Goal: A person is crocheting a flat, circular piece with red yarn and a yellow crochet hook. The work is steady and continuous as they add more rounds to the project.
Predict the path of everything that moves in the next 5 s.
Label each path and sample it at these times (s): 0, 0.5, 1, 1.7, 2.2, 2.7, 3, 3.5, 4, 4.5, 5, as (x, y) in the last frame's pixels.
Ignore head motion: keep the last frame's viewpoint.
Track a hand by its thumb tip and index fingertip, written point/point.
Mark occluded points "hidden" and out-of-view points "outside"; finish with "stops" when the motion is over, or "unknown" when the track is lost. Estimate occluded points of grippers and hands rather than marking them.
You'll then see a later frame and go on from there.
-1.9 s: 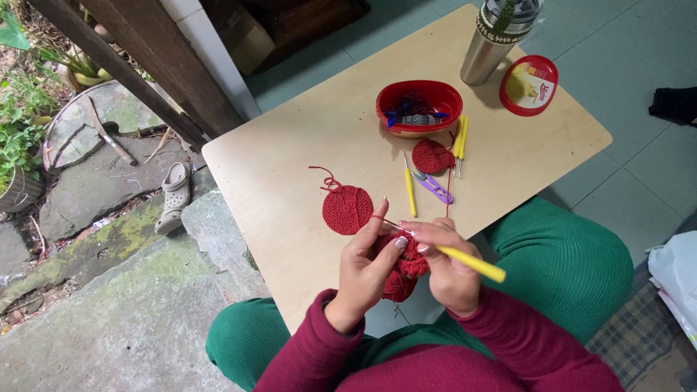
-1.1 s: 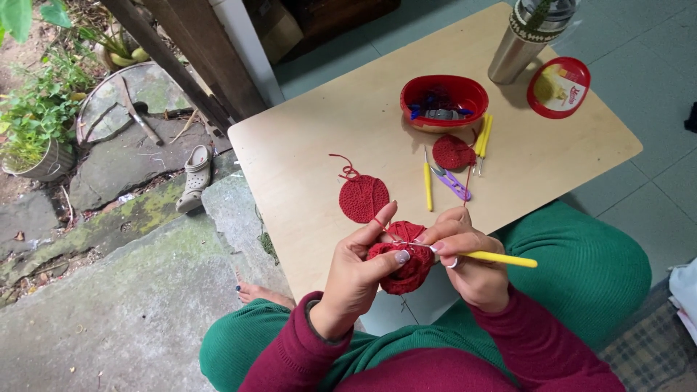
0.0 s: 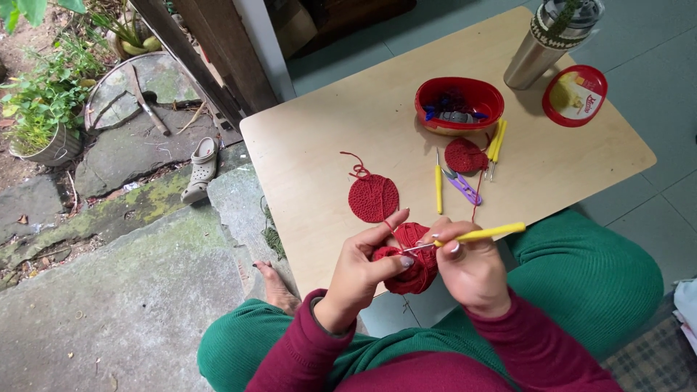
yellow crochet hook: (464, 237) (472, 295) (483, 259) (478, 241) (476, 243) (484, 252) (482, 240) (466, 242) (461, 245) (467, 233) (472, 229)
red crochet piece with green trim: (401, 269) (413, 279) (396, 278) (395, 280) (388, 283) (388, 277) (386, 279) (415, 260) (414, 250) (412, 256) (426, 257)
left hand: (409, 264)/(402, 214) (421, 269)/(419, 213) (399, 269)/(414, 213) (397, 272)/(417, 219) (389, 275)/(419, 222) (392, 268)/(419, 219) (390, 270)/(415, 219) (426, 251)/(405, 198) (404, 241)/(413, 217) (397, 238)/(397, 186) (419, 241)/(428, 216)
right hand: (444, 245)/(434, 244) (444, 271)/(437, 272) (453, 259)/(451, 260) (462, 245)/(448, 245) (459, 246)/(447, 248) (455, 253)/(447, 252) (463, 243)/(450, 246) (440, 240)/(431, 236) (433, 233)/(425, 234) (440, 225)/(431, 224) (450, 221)/(440, 218)

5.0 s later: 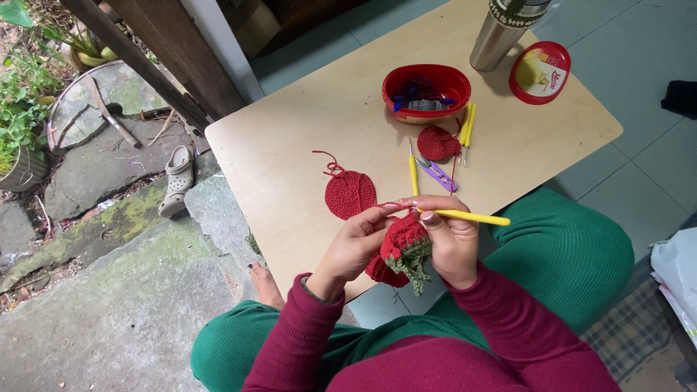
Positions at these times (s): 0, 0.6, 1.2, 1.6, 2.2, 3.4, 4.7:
yellow crochet hook: (449, 213) (440, 208) (427, 217) (440, 207) (445, 208) (432, 204) (428, 222)
red crochet piece with green trim: (407, 246) (402, 253) (389, 252) (401, 245) (402, 231) (372, 229) (386, 251)
left hand: (399, 230)/(406, 205) (394, 250)/(389, 190) (337, 241)/(363, 185) (403, 266)/(388, 188) (389, 244)/(399, 209) (372, 241)/(337, 194) (378, 245)/(371, 218)
right hand: (426, 209)/(416, 206) (423, 209)/(412, 210) (422, 215)/(406, 217) (433, 207)/(421, 206) (424, 206)/(413, 202) (408, 211)/(401, 205) (409, 224)/(408, 219)

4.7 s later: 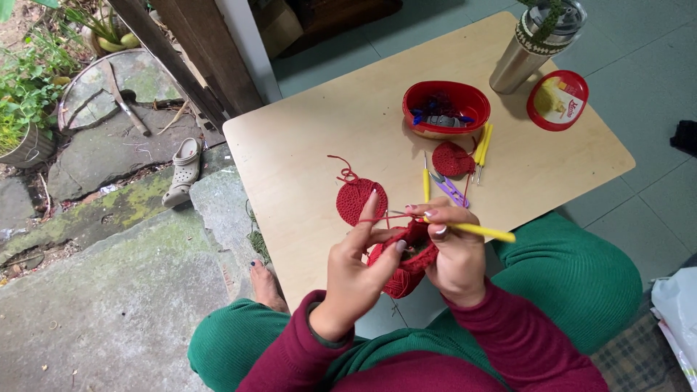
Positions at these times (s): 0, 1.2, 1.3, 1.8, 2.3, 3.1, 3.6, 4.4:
yellow crochet hook: (452, 224) (447, 226) (446, 227) (448, 238) (448, 250) (448, 279) (444, 221) (445, 271)
red crochet piece with green trim: (407, 249) (381, 262) (381, 262) (385, 258) (389, 250) (387, 267) (389, 264) (395, 278)
left hand: (400, 243)/(394, 217) (369, 234)/(378, 233) (368, 234)/(376, 236) (375, 235)/(380, 237) (382, 243)/(367, 200) (383, 250)/(371, 190) (379, 241)/(375, 191) (404, 273)/(397, 212)
right hand: (433, 225)/(432, 220) (426, 235)/(412, 241) (426, 236)/(412, 241) (416, 241)/(404, 240) (411, 248)/(401, 244) (411, 268)/(405, 266) (434, 228)/(424, 229) (418, 269)/(408, 265)

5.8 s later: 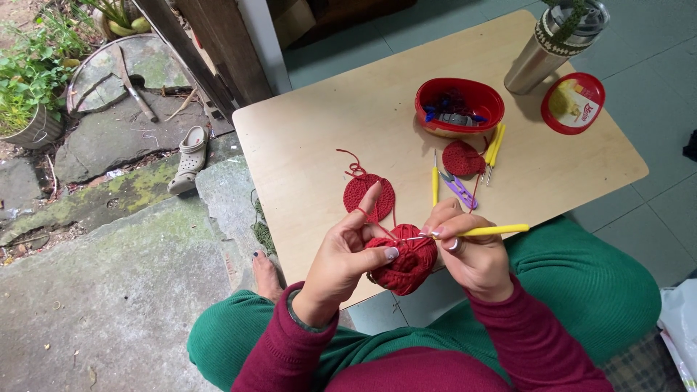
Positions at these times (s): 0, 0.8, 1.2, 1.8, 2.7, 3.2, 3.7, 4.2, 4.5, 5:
yellow crochet hook: (465, 233) (452, 226) (456, 259) (457, 219) (478, 280) (483, 224) (469, 269) (468, 240) (474, 242) (482, 242)
red crochet piece with green trim: (394, 262) (397, 265) (402, 258) (409, 267) (417, 277) (395, 256) (404, 262) (403, 263) (397, 267) (392, 272)
left hand: (396, 254)/(378, 187) (399, 257)/(387, 191) (404, 246)/(405, 225) (401, 255)/(400, 208) (405, 272)/(414, 210) (399, 249)/(398, 202) (411, 258)/(409, 232) (402, 254)/(390, 206) (400, 255)/(400, 224) (399, 260)/(401, 249)
right hand: (447, 240)/(437, 242) (441, 232)/(434, 235) (429, 245)/(413, 249) (452, 226)/(440, 228) (442, 275)/(440, 278) (470, 233)/(452, 237) (442, 253)/(434, 257) (451, 247)/(446, 239) (451, 246)/(446, 246) (459, 251)/(450, 251)

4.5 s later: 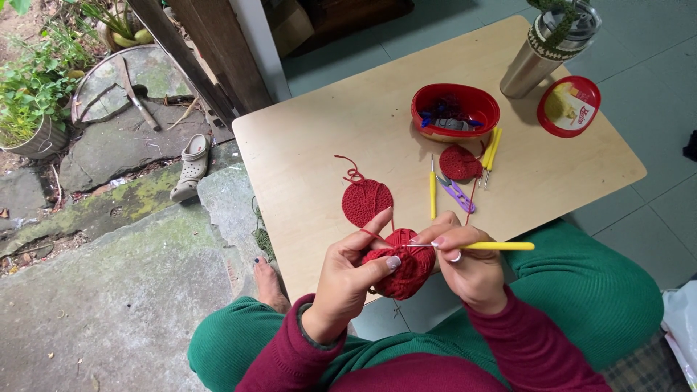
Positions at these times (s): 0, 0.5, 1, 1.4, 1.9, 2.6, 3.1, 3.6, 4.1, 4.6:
yellow crochet hook: (468, 246) (476, 246) (460, 242) (461, 293) (467, 232) (448, 296) (477, 254) (468, 259) (458, 292) (469, 244)
red crochet piece with green trim: (394, 271) (389, 276) (406, 274) (414, 275) (407, 284) (409, 271) (392, 261) (407, 272) (413, 263) (407, 267)
left hand: (397, 260)/(397, 229) (396, 264)/(398, 254) (407, 264)/(399, 215) (412, 264)/(420, 245) (400, 268)/(410, 258) (417, 271)/(407, 216) (397, 258)/(396, 252) (408, 268)/(413, 233) (424, 265)/(424, 248) (412, 257)/(399, 214)
right hand: (446, 250)/(441, 251) (454, 255)/(445, 255) (445, 251)/(436, 242) (439, 275)/(434, 279) (458, 247)/(441, 247) (433, 264)/(421, 271) (447, 259)/(430, 257) (449, 262)/(430, 255) (441, 265)/(428, 264) (454, 247)/(442, 244)

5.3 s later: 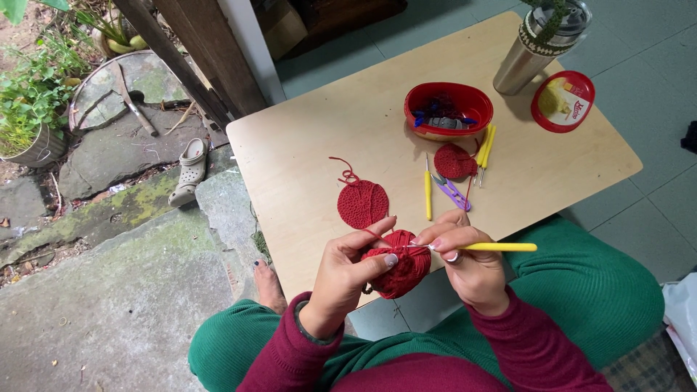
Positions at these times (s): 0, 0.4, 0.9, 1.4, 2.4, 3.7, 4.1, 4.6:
yellow crochet hook: (468, 247) (470, 242) (460, 241) (451, 283) (473, 240) (465, 264) (466, 248) (449, 289)
red crochet piece with green trim: (390, 271) (389, 272) (403, 271) (408, 268) (389, 282) (394, 279) (383, 291) (399, 273)
left hand: (398, 261)/(390, 220) (398, 263)/(392, 220) (410, 266)/(403, 222) (407, 257)/(409, 251) (400, 267)/(399, 220) (395, 266)/(395, 219) (390, 277)/(406, 237) (409, 268)/(408, 254)
right hand: (449, 250)/(434, 253) (453, 246)/(439, 248) (444, 246)/(431, 244) (429, 262)/(419, 269) (458, 246)/(446, 249) (438, 263)/(435, 262) (445, 257)/(440, 253) (436, 275)/(419, 270)

